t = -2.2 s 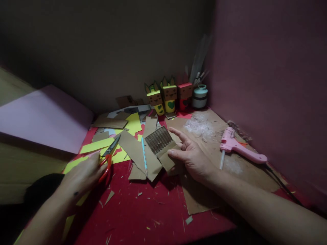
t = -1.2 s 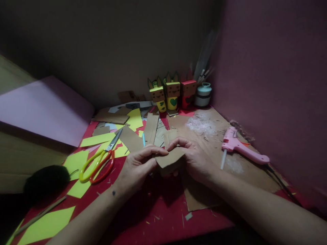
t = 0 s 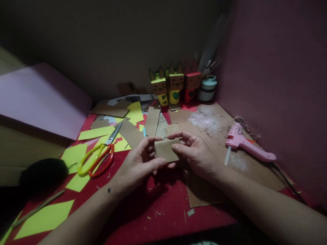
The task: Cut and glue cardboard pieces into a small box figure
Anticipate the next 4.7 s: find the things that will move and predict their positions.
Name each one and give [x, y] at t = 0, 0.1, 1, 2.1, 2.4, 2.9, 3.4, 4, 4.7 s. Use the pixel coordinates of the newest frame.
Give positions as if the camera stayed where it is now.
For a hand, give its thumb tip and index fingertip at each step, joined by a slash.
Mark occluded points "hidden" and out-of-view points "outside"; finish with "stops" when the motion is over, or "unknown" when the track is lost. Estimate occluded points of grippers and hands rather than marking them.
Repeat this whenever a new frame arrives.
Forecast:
folded corrugated cardboard piece: [167, 150] [168, 150] [171, 145] [164, 152] [167, 158] [161, 166] [161, 167] [166, 143] [158, 143]
left hand: [169, 158]/[163, 142] [173, 166]/[165, 140] [168, 165]/[164, 142] [157, 145]/[159, 150] [159, 154]/[161, 160] [159, 155]/[151, 157] [164, 159]/[162, 145] [170, 167]/[169, 147] [155, 146]/[150, 158]
right hand: [170, 146]/[169, 138] [170, 145]/[171, 137] [173, 134]/[165, 139] [169, 160]/[156, 141] [170, 148]/[165, 145] [168, 156]/[166, 147] [166, 163]/[161, 153] [172, 148]/[168, 135] [166, 155]/[169, 141]

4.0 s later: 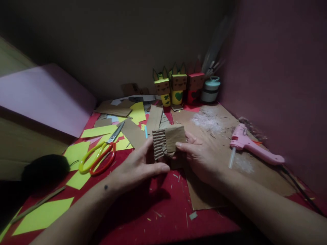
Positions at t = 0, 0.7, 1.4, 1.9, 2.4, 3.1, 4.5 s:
folded corrugated cardboard piece: [169, 142] [160, 141] [160, 141] [166, 138] [165, 139] [166, 138] [167, 156]
left hand: [173, 166]/[171, 146] [157, 145]/[152, 157] [156, 142]/[158, 145] [163, 145]/[160, 156] [166, 155]/[165, 166] [168, 155]/[164, 167] [164, 156]/[168, 146]
right hand: [175, 146]/[171, 134] [169, 154]/[171, 140] [169, 152]/[177, 142] [171, 148]/[183, 138] [171, 148]/[181, 139] [168, 153]/[174, 147] [169, 156]/[162, 147]

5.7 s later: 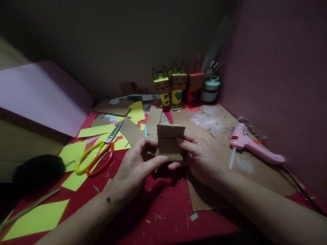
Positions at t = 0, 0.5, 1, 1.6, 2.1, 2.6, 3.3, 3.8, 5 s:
folded corrugated cardboard piece: [170, 143] [173, 141] [175, 149] [161, 139] [165, 139] [167, 140] [167, 140] [165, 136] [164, 144]
left hand: [170, 154]/[159, 148] [167, 158]/[166, 164] [164, 157]/[163, 157] [158, 143]/[151, 157] [155, 142]/[153, 160] [158, 140]/[151, 163] [157, 141]/[154, 163] [157, 141]/[157, 155] [161, 148]/[157, 147]
right hand: [174, 139]/[166, 133] [177, 137]/[174, 135] [173, 145]/[169, 140] [172, 142]/[171, 143] [177, 135]/[176, 140] [179, 134]/[176, 140] [179, 134]/[179, 148] [179, 134]/[177, 143] [169, 152]/[180, 155]

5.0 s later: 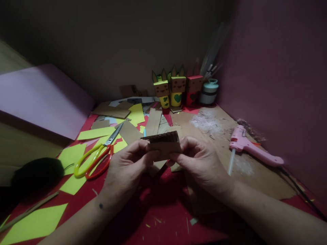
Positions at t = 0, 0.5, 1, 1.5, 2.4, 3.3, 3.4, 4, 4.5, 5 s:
folded corrugated cardboard piece: [163, 146] [166, 143] [165, 151] [166, 152] [162, 148] [161, 152] [160, 150] [160, 148] [165, 152] [165, 155]
left hand: [161, 150]/[157, 149] [161, 151]/[155, 143] [154, 148]/[162, 143] [153, 148]/[163, 143] [162, 149]/[164, 144] [164, 153]/[164, 144] [162, 151]/[163, 144] [161, 145]/[159, 154] [158, 148]/[163, 150] [161, 151]/[166, 150]
right hand: [169, 155]/[180, 158] [168, 153]/[175, 149] [167, 159]/[165, 150] [168, 158]/[165, 148] [170, 161]/[177, 145] [169, 150]/[163, 152] [170, 147]/[162, 147] [169, 154]/[166, 148] [173, 143]/[172, 148] [169, 151]/[167, 154]

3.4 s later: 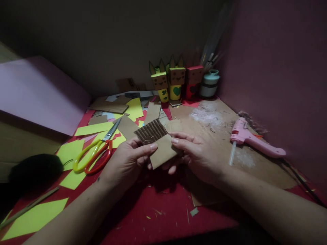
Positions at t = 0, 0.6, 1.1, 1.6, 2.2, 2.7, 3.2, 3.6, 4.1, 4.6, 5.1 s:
folded corrugated cardboard piece: [158, 144] [158, 142] [164, 145] [164, 149] [168, 132] [168, 134] [168, 135] [172, 137] [166, 126] [169, 131] [173, 127]
left hand: [161, 144]/[162, 138] [159, 138]/[157, 148] [156, 142]/[161, 143] [159, 144]/[164, 143] [163, 121]/[166, 125] [162, 123]/[159, 136] [167, 129]/[156, 117] [165, 128]/[163, 125] [162, 131]/[164, 132] [166, 130]/[165, 128] [167, 130]/[157, 121]
right hand: [168, 140]/[161, 140] [167, 147]/[164, 141] [172, 136]/[171, 141] [168, 144]/[166, 147] [168, 122]/[172, 131] [174, 114]/[179, 125] [176, 132]/[175, 113] [175, 129]/[173, 124] [181, 126]/[177, 127] [174, 132]/[177, 139] [177, 120]/[169, 126]

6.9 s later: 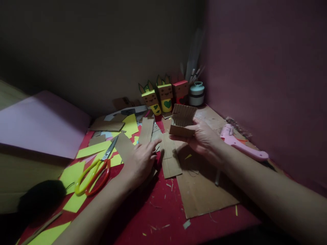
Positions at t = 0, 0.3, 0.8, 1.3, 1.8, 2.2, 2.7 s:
folded corrugated cardboard piece: [182, 122] [182, 125] [182, 127] [180, 133] [180, 127] [175, 136] [176, 136]
long cardboard strip: [171, 157] [171, 157] [145, 133] [156, 134] [158, 130] [140, 136] [142, 145]
left hand: [154, 153]/[161, 142] [164, 149]/[174, 144] [139, 137]/[142, 138] [139, 145]/[147, 142] [151, 140]/[147, 145] [155, 141]/[145, 161] [165, 149]/[163, 155]
right hand: [180, 131]/[180, 113] [180, 136]/[178, 119] [179, 134]/[176, 119] [173, 122]/[170, 127] [170, 138]/[167, 131] [171, 124]/[161, 130] [179, 118]/[166, 122]

